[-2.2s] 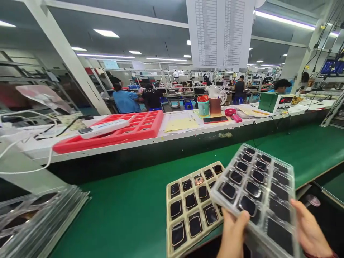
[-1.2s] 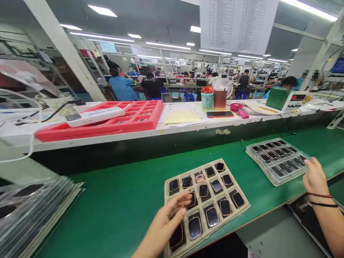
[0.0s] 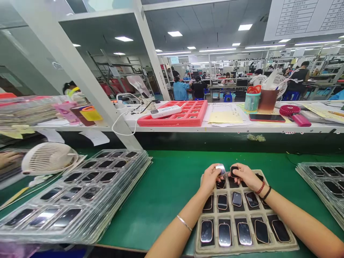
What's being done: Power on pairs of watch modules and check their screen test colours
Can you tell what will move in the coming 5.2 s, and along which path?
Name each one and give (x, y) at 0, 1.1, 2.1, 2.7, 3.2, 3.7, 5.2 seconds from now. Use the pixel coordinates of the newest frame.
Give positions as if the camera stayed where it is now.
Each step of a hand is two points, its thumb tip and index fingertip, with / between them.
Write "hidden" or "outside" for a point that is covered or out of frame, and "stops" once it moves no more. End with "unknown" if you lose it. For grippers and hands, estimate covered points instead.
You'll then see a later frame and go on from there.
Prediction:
square smartwatch module: (220, 170) (225, 173) (227, 176) stops
square smartwatch module: (235, 171) (238, 173) (240, 176) stops
left hand: (222, 168)/(221, 167) (225, 176)/(227, 169) (228, 171)/(229, 172) (229, 177)/(231, 173) (230, 176)/(230, 174) (230, 177)/(231, 174) (225, 177)/(229, 169)
right hand: (231, 168)/(231, 168) (240, 175)/(234, 167) (239, 174)/(235, 172) (237, 176)/(234, 174) (237, 176)/(234, 174) (238, 176)/(234, 175) (239, 180)/(235, 174)

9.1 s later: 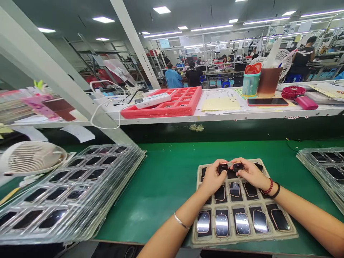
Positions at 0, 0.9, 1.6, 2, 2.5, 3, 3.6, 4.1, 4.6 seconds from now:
left hand: (224, 172)/(227, 164) (224, 174)/(227, 161) (224, 174)/(227, 160) (223, 162)/(225, 162) (218, 160)/(224, 163) (226, 166)/(225, 162) (224, 176)/(223, 156) (226, 174)/(223, 156) (226, 173)/(227, 160)
right hand: (237, 173)/(231, 164) (239, 175)/(230, 164) (239, 175)/(230, 164) (238, 163)/(232, 168) (241, 161)/(232, 167) (235, 169)/(231, 169) (238, 175)/(231, 161) (237, 174)/(231, 161) (237, 173)/(231, 162)

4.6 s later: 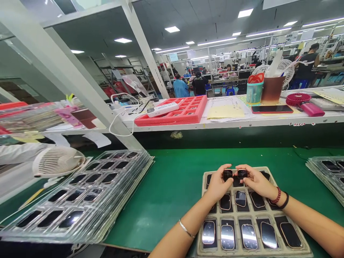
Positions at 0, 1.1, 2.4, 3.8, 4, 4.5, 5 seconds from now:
square smartwatch module: (242, 173) (242, 174) (243, 172) (244, 167) (243, 169) (241, 170) (245, 167)
left hand: (232, 179)/(233, 166) (229, 181)/(232, 166) (229, 181)/(231, 163) (230, 179)/(229, 163) (231, 179)/(229, 163) (231, 179)/(230, 163) (230, 172)/(229, 162)
right hand: (243, 179)/(236, 168) (244, 182)/(236, 170) (246, 181)/(236, 168) (244, 175)/(241, 160) (243, 179)/(240, 162) (242, 177)/(238, 162) (246, 166)/(240, 161)

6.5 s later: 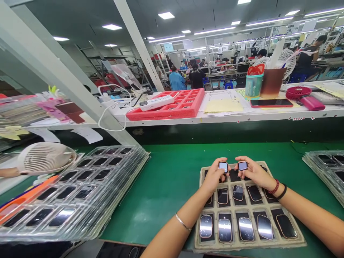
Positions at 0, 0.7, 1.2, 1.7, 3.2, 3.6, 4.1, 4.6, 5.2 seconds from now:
left hand: (226, 170)/(227, 160) (229, 168)/(228, 161) (227, 166)/(226, 160) (227, 178)/(227, 159) (229, 176)/(229, 161) (229, 176)/(230, 162) (231, 174)/(230, 163) (232, 169)/(231, 169) (232, 171)/(231, 165)
right hand: (241, 172)/(236, 160) (241, 166)/(237, 162) (243, 164)/(238, 161) (242, 173)/(237, 159) (242, 176)/(235, 162) (242, 175)/(234, 163) (241, 175)/(234, 164) (240, 168)/(235, 168) (240, 170)/(235, 166)

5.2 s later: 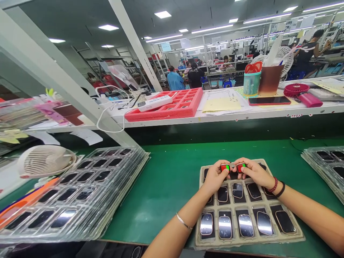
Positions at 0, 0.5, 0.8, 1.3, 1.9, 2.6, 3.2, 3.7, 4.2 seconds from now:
right hand: (239, 169)/(234, 165) (241, 171)/(235, 161) (241, 172)/(234, 161) (240, 171)/(235, 165) (239, 169)/(238, 172) (240, 173)/(239, 172) (241, 173)/(237, 165) (241, 173)/(235, 161) (241, 173)/(235, 159)

